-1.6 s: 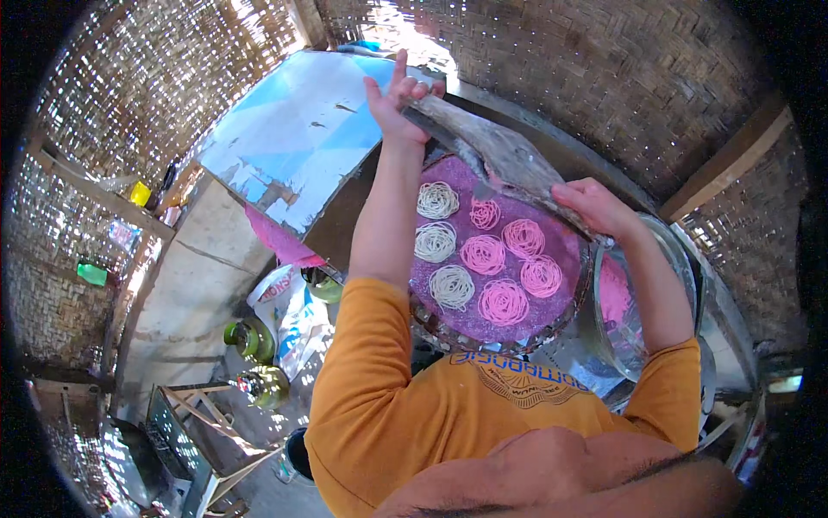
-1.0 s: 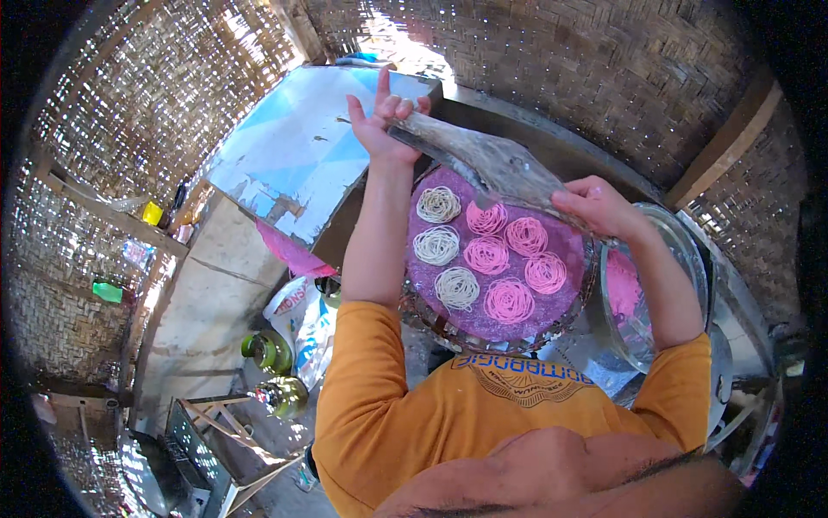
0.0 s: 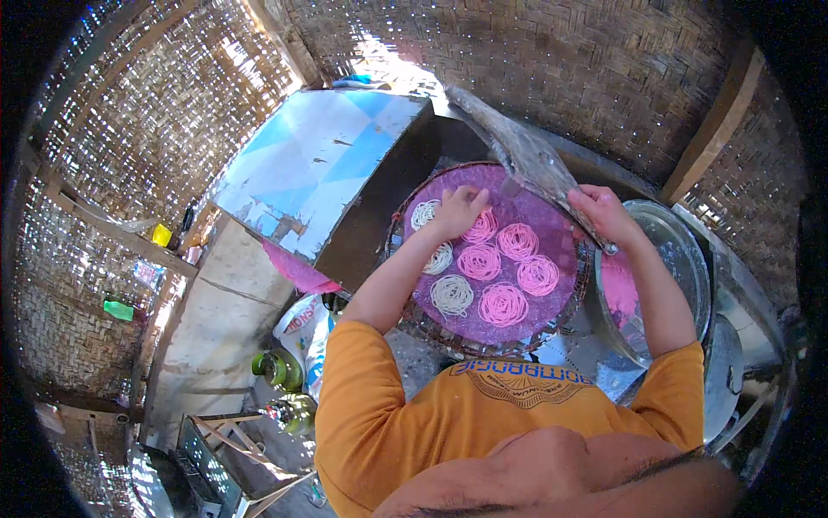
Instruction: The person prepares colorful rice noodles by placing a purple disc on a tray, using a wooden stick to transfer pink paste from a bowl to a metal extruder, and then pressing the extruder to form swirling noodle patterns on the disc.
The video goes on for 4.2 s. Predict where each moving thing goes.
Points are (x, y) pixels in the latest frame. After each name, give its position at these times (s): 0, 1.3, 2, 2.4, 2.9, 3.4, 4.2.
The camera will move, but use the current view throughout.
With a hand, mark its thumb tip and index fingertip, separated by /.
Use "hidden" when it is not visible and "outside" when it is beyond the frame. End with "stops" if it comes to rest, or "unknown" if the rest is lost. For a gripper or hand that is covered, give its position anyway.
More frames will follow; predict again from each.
wooden extruder plunger: (533, 161) (335, 268) (584, 257) (586, 247) (582, 251) (580, 252) (599, 256)
metal extruder barrel with handles: (512, 168) (363, 290) (556, 274) (563, 260) (563, 260) (558, 261) (580, 262)
left hand: (489, 201)/(479, 192) (352, 243)/(369, 220) (482, 119)/(534, 110) (487, 136)/(525, 124) (471, 123)/(515, 106) (458, 121)/(505, 105) (577, 248)/(586, 255)
right hand: (572, 195)/(568, 206) (532, 343)/(523, 342) (628, 301)/(595, 323) (618, 282)/(605, 291) (621, 300)/(615, 313) (620, 307)/(615, 301) (630, 316)/(627, 306)

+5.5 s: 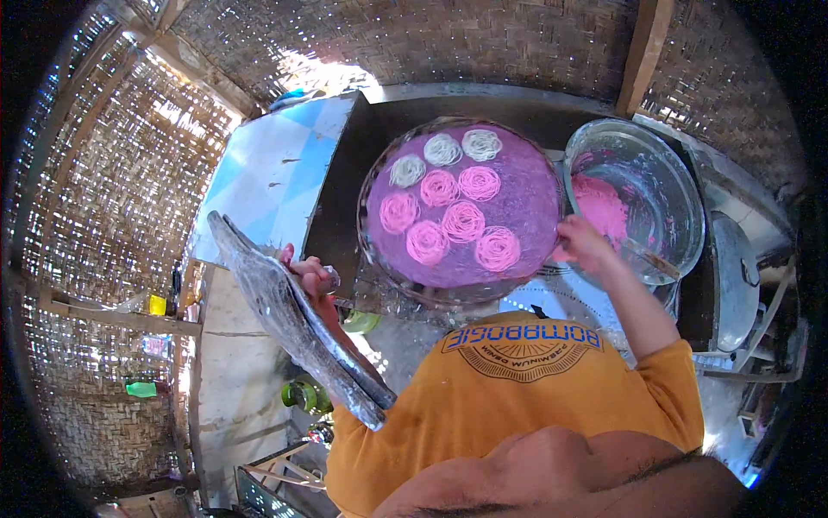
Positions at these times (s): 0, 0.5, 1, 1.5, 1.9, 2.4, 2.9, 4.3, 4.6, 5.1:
wooden extruder plunger: (285, 308) (554, 167) (683, 251) (718, 201) (582, 140) (455, 210) (447, 233) (541, 231) (551, 253) (565, 216)
metal extruder barrel with handles: (314, 300) (532, 200) (602, 229) (566, 193) (462, 138) (354, 210) (340, 235) (525, 174) (563, 191) (543, 141)
wooden stick: (647, 258) (647, 258) (647, 258) (647, 258) (636, 255) (641, 217) (607, 216) (694, 216) (694, 216) (701, 157)
round woven tray with purple disc: (462, 211) (462, 194) stops
left hand: (315, 269)/(291, 248) (530, 222)/(520, 200) (575, 245)/(573, 234) (581, 202)/(593, 179) (468, 147)/(467, 105) (363, 226)/(350, 195) (357, 250)/(341, 221) (543, 196)/(533, 172) (560, 202)/(544, 185) (555, 163)/(555, 154)
right hand: (555, 224)/(548, 228) (557, 206)/(565, 157) (666, 257)/(687, 195) (767, 224)/(781, 223) (628, 253)/(631, 243) (649, 237)/(652, 236) (612, 227)/(614, 224) (706, 221)/(712, 201) (702, 221)/(710, 201) (706, 179)/(716, 166)

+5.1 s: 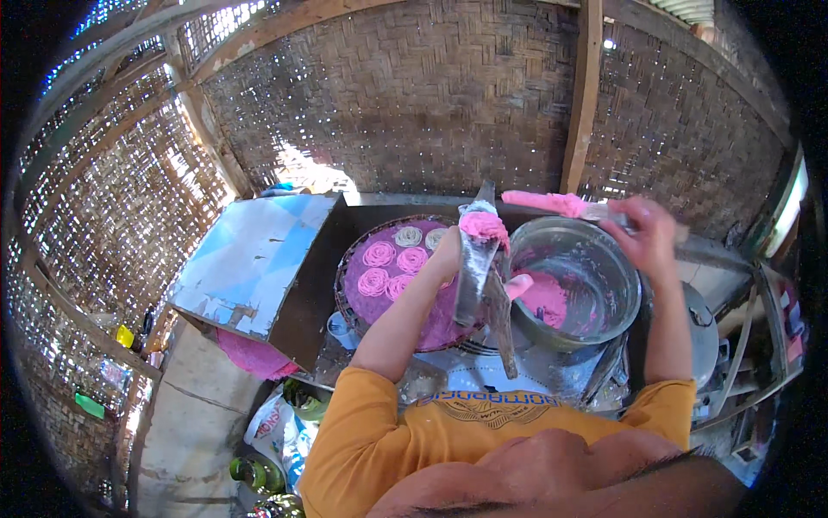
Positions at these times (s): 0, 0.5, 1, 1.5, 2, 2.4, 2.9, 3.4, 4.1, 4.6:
wooden extruder plunger: (499, 295) (522, 273) (519, 279) (529, 278) (526, 261) (519, 270) (505, 253) (479, 260) (523, 246) (460, 236)
metal extruder barrel with handles: (479, 236) (513, 212) (521, 229) (519, 226) (514, 219) (503, 217) (491, 201) (419, 191) (426, 277) (427, 276)
wooden stick: (589, 210) (590, 212) (580, 211) (552, 234) (564, 238) (562, 240) (583, 246) (578, 284) stops
left hand: (488, 252)/(488, 246) (512, 222)/(504, 221) (524, 236)/(514, 231) (519, 233)/(515, 226) (517, 227)/(510, 219) (513, 215)/(513, 208) (488, 185)/(505, 183) (448, 220)/(452, 190) (442, 292)/(438, 256) (441, 291)/(441, 264)
right hand: (602, 228)/(609, 215) (603, 226)/(609, 215) (571, 226)/(571, 216) (569, 249)/(570, 245) (572, 252)/(579, 244) (577, 258)/(579, 251) (591, 252)/(597, 242) (539, 295)/(542, 284) (527, 268)/(517, 233) (466, 316)/(472, 243)

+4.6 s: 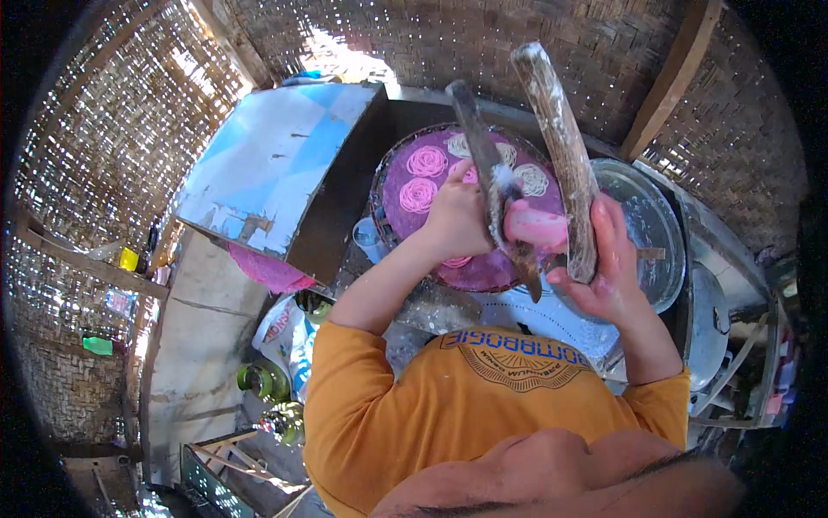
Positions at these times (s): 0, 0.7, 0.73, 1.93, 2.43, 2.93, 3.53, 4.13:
wooden extruder plunger: (569, 181) (596, 196) (606, 200) (560, 206) (549, 217) (562, 229) (596, 198) (570, 192)
metal extruder barrel with handles: (499, 207) (507, 265) (513, 273) (524, 224) (509, 226) (522, 230) (555, 197) (540, 207)
left hand: (513, 230)/(518, 196) (447, 136)/(486, 27) (457, 137)/(492, 23) (407, 102)/(439, 101) (400, 104)/(429, 112) (527, 205)/(537, 214) (490, 126)/(512, 125) (461, 92)/(504, 81)
right hand: (549, 278)/(589, 199) (614, 267)/(542, 244) (616, 261)/(548, 243) (617, 275)/(584, 254) (604, 289)/(578, 259) (612, 296)/(589, 263) (631, 260)/(602, 238) (605, 232)/(588, 244)

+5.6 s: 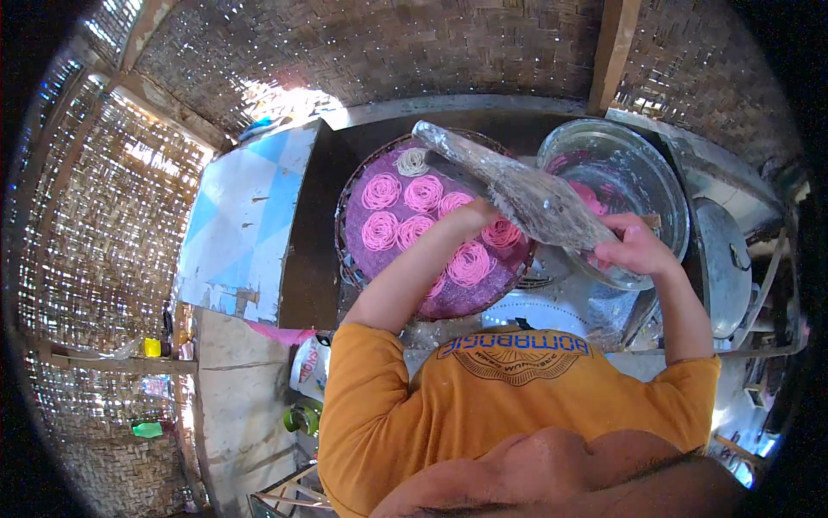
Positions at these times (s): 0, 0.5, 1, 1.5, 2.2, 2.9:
wooden extruder plunger: (537, 201) (603, 201) (574, 324) (545, 305) (530, 319) (530, 319)
metal extruder barrel with handles: (511, 212) (567, 209) (543, 324) (515, 325) (494, 341) (494, 341)
round woven tray with purple disc: (436, 225) (436, 225) (436, 214) (436, 213) (454, 215) (459, 221)
left hand: (509, 183)/(519, 186) (509, 225)/(500, 186) (352, 193)/(335, 185) (354, 204)/(337, 191) (368, 217)/(374, 196) (368, 225)/(375, 199)
right hand: (595, 252)/(582, 235) (629, 266)/(615, 256) (607, 347)/(606, 319) (568, 320)/(569, 295) (538, 180)/(542, 176) (539, 192)/(548, 191)

